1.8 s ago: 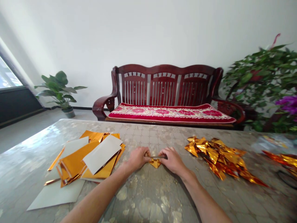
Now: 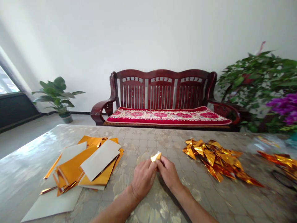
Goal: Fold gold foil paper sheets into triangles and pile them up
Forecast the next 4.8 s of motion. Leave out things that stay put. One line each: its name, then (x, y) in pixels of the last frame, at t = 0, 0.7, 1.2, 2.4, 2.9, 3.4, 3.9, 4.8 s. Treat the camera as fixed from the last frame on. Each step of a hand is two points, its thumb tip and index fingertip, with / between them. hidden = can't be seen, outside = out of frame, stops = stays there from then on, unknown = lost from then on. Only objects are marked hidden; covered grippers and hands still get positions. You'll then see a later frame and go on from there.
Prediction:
folded gold foil sheet: (156, 157) (154, 168) (155, 169) (155, 169) (155, 166) (154, 158) (155, 158) (155, 160)
left hand: (154, 168)/(156, 170) (153, 163)/(154, 165) (153, 164)/(152, 166) (153, 165)/(153, 167) (154, 163)/(151, 164) (147, 155)/(145, 158) (150, 159)/(145, 160) (150, 159)/(145, 160)
right hand: (156, 158)/(157, 165) (155, 165)/(156, 171) (156, 164)/(155, 168) (156, 164)/(158, 171) (156, 163)/(156, 164) (161, 157)/(162, 156) (164, 155)/(163, 157) (166, 157)/(163, 155)

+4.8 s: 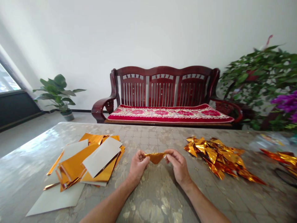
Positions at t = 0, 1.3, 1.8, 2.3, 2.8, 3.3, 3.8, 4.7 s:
folded gold foil sheet: (156, 158) (156, 159) (156, 159) (155, 157) (156, 159) (156, 160) (156, 162) (156, 167)
left hand: (151, 157)/(146, 158) (151, 157)/(146, 157) (150, 157)/(150, 160) (149, 156)/(148, 160) (151, 157)/(148, 161) (150, 158)/(150, 155) (149, 160)/(151, 161) (149, 165)/(150, 165)
right hand: (167, 154)/(165, 153) (163, 155)/(162, 155) (163, 156)/(161, 155) (163, 157)/(160, 153) (163, 154)/(162, 156) (163, 158)/(161, 157) (163, 160)/(159, 160) (163, 167)/(160, 166)

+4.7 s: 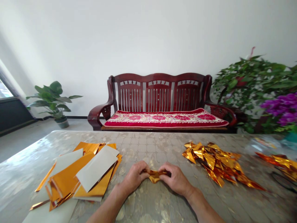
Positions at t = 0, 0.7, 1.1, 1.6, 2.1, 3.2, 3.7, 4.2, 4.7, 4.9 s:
folded gold foil sheet: (155, 176) (155, 172) (155, 171) (155, 171) (155, 172) (154, 169) (154, 170) stops
left hand: (148, 174)/(148, 175) (152, 174)/(154, 176) (152, 174)/(156, 175) (153, 175)/(156, 177) (153, 174)/(155, 176) (149, 169)/(148, 173) (150, 171)/(149, 175) (148, 171)/(150, 174) (150, 172)/(151, 176) (152, 173)/(152, 176)
right hand: (162, 176)/(159, 175) (160, 172)/(157, 174) (160, 173)/(156, 175) (159, 173)/(155, 174) (159, 173)/(154, 174) (160, 169)/(155, 166) (161, 170)/(154, 167) (159, 171)/(153, 167) (157, 170)/(150, 168) (157, 171)/(150, 170)

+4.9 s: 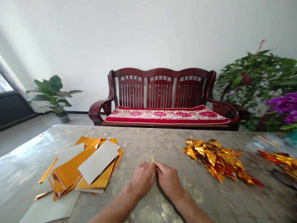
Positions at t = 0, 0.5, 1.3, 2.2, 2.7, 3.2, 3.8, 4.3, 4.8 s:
left hand: (152, 168)/(153, 171) (153, 169)/(154, 173) (147, 162)/(147, 168) (148, 165)/(152, 163) (151, 165)/(153, 168) (148, 163)/(151, 167) (151, 164)/(153, 166) stops
right hand: (158, 166)/(151, 165) (158, 168)/(151, 167) (159, 165)/(155, 159) (159, 167)/(155, 167) (159, 167)/(158, 169) (159, 165)/(158, 167) (157, 166)/(156, 167) stops

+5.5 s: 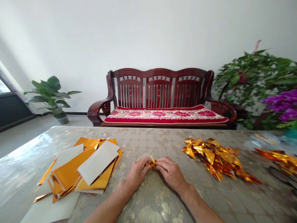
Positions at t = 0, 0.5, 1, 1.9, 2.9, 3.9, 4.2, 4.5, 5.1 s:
left hand: (150, 165)/(153, 165) (149, 164)/(152, 161) (149, 164)/(147, 169) (149, 164)/(149, 167) (149, 166)/(150, 169) (153, 169)/(153, 173) stops
right hand: (158, 165)/(153, 164) (158, 165)/(154, 163) (158, 164)/(154, 160) (158, 165)/(154, 161) (159, 165)/(154, 163) (158, 167)/(154, 171) (158, 167)/(154, 171) stops

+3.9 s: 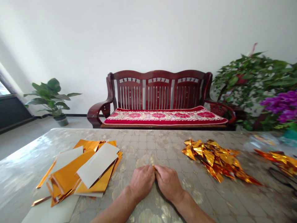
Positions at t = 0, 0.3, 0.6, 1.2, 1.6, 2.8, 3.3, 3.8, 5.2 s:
left hand: (153, 171)/(153, 175) (153, 172)/(154, 175) (150, 172)/(154, 174) (149, 172)/(153, 174) (149, 166)/(150, 169) (148, 164)/(152, 166) (146, 165)/(150, 169) stops
right hand: (158, 169)/(153, 173) (158, 169)/(154, 173) (158, 169)/(154, 171) (158, 168)/(153, 170) (158, 165)/(153, 163) (157, 165)/(155, 165) (157, 167)/(156, 169) (157, 167)/(154, 168) (160, 166)/(156, 168)

